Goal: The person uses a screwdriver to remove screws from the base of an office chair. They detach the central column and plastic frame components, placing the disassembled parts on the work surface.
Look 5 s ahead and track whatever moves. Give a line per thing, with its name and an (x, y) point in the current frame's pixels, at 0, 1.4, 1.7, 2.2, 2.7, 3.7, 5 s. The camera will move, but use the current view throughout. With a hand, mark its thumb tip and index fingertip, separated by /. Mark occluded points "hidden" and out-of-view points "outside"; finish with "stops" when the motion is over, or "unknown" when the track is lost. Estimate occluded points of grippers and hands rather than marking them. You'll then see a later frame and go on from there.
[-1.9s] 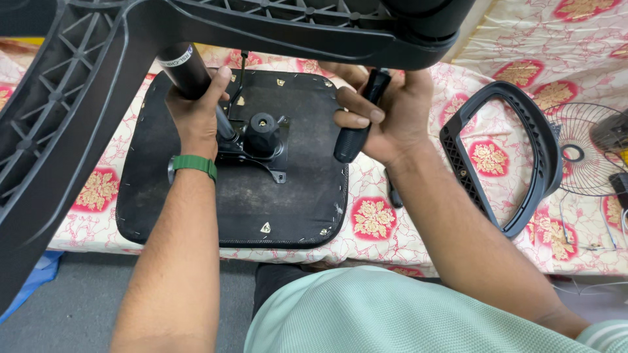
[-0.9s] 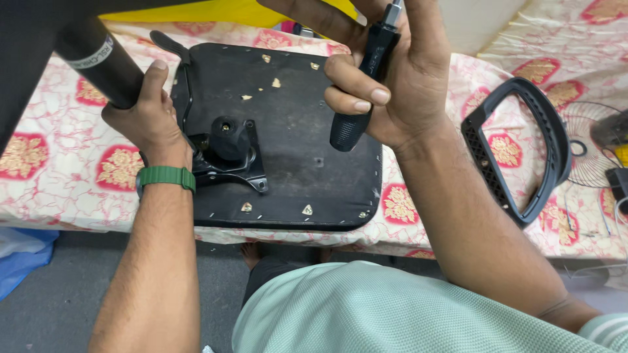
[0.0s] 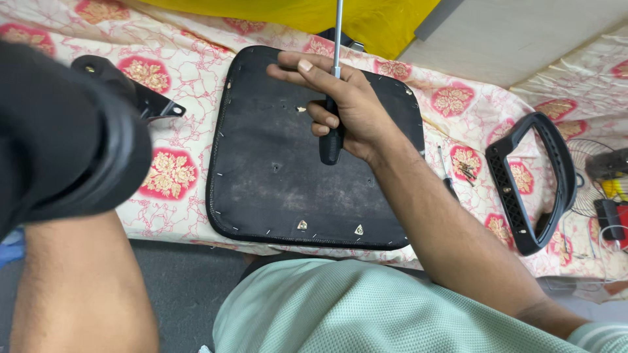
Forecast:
black wheeled chair base with column and mounting plate: (64, 123) (99, 71) (99, 69) (55, 74) (21, 48) (21, 48) (80, 41)
long black-handled screwdriver: (335, 88) (338, 119) (341, 124) (343, 143) (336, 171) (143, 213) outside
left hand: (27, 19)/(38, 45) (85, 36)/(90, 46) (83, 41)/(89, 49) (76, 58)/(61, 58) (92, 166)/(50, 158) outside outside
right hand: (306, 67)/(284, 58) (319, 100)/(307, 103) (322, 108)/(310, 109) (325, 127)/(312, 129) (317, 157)/(303, 157) (91, 195)/(94, 181) (4, 54)/outside

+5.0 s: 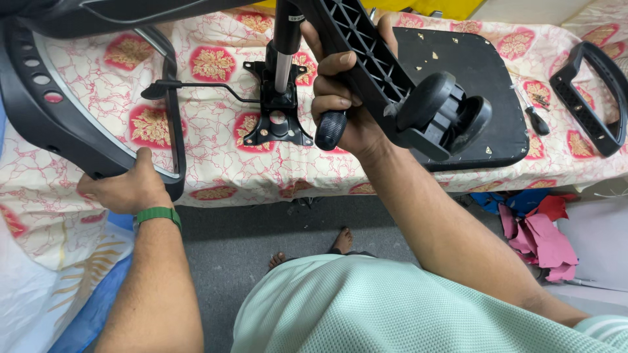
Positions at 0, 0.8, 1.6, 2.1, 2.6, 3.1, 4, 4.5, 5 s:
black wheeled chair base with column and mounting plate: (287, 34) (288, 31) (287, 25) (266, 52) stops
long black-handled screwdriver: (339, 103) (341, 97) (352, 94) (358, 169) (439, 213) (510, 187) (507, 104) (519, 86) (515, 80)
black loop armrest with silver trim: (98, 108) (87, 108) (56, 177) (148, 225) (323, 220) (434, 158) (459, 66) (459, 74) (460, 75)
left hand: (143, 149)/(89, 168) (119, 156)/(47, 151) (119, 243)/(53, 280) (219, 294)/(182, 315) (353, 289)/(327, 292) (439, 222)/(419, 220) (448, 92)/(420, 100) (443, 95)/(418, 106) (433, 104)/(396, 106)
right hand: (390, 18)/(307, 34) (393, 16)/(313, 34) (364, 52)/(318, 43) (352, 142)/(331, 148) (430, 195)/(410, 195) (506, 169)/(485, 170) (503, 80)/(490, 92) (515, 65)/(501, 77) (506, 67)/(501, 76)

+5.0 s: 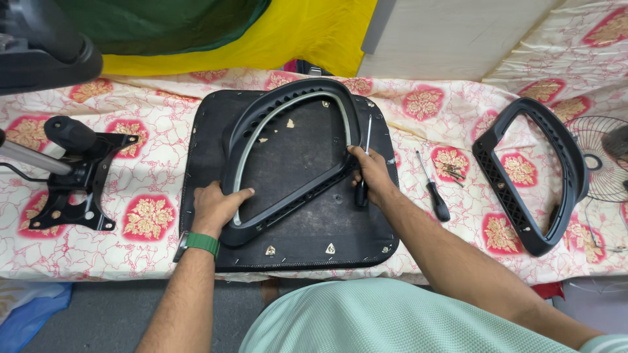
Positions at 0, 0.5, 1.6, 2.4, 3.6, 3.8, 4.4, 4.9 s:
long black-handled screwdriver: (365, 163) (378, 150) (360, 115) (331, 140) (347, 182) (347, 180) (338, 182) (335, 187)
black loop armrest with silver trim: (291, 157) (296, 159) (317, 105) (277, 166) (269, 188) (270, 183) (263, 163) (262, 164)
left hand: (251, 192)/(220, 190) (244, 191)/(217, 186) (294, 39)/(298, 19) (243, 129)/(215, 117) (205, 178)/(171, 184) (215, 176)/(177, 174) (251, 178)/(195, 177) (255, 192)/(246, 195)
right hand: (349, 148)/(351, 156) (353, 137)/(360, 151) (337, 109)/(346, 89) (296, 156)/(303, 158) (331, 184)/(345, 182) (333, 181)/(345, 181) (325, 184)/(339, 192) (320, 189)/(333, 198)

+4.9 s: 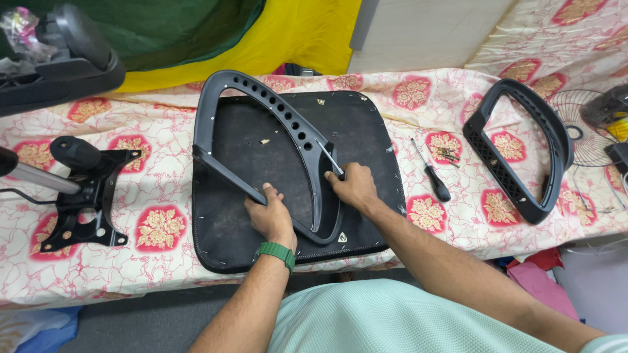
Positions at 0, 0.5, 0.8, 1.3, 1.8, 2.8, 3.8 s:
long black-handled screwdriver: (341, 173) (339, 182) (346, 183) (363, 181) (367, 177) stops
black loop armrest with silver trim: (267, 157) (266, 159) (267, 162) (291, 171) (301, 180) (300, 163) (301, 167)
left hand: (265, 184)/(255, 189) (244, 176)/(254, 190) (240, 175)/(256, 192) (257, 173)/(265, 192) (262, 173)/(265, 190) (244, 199)/(233, 193) (255, 182)/(252, 203)
right hand: (326, 175)/(339, 184) (323, 189)/(336, 195) (320, 183)/(331, 199) (345, 165)/(352, 189) (344, 166)/(355, 188) stops

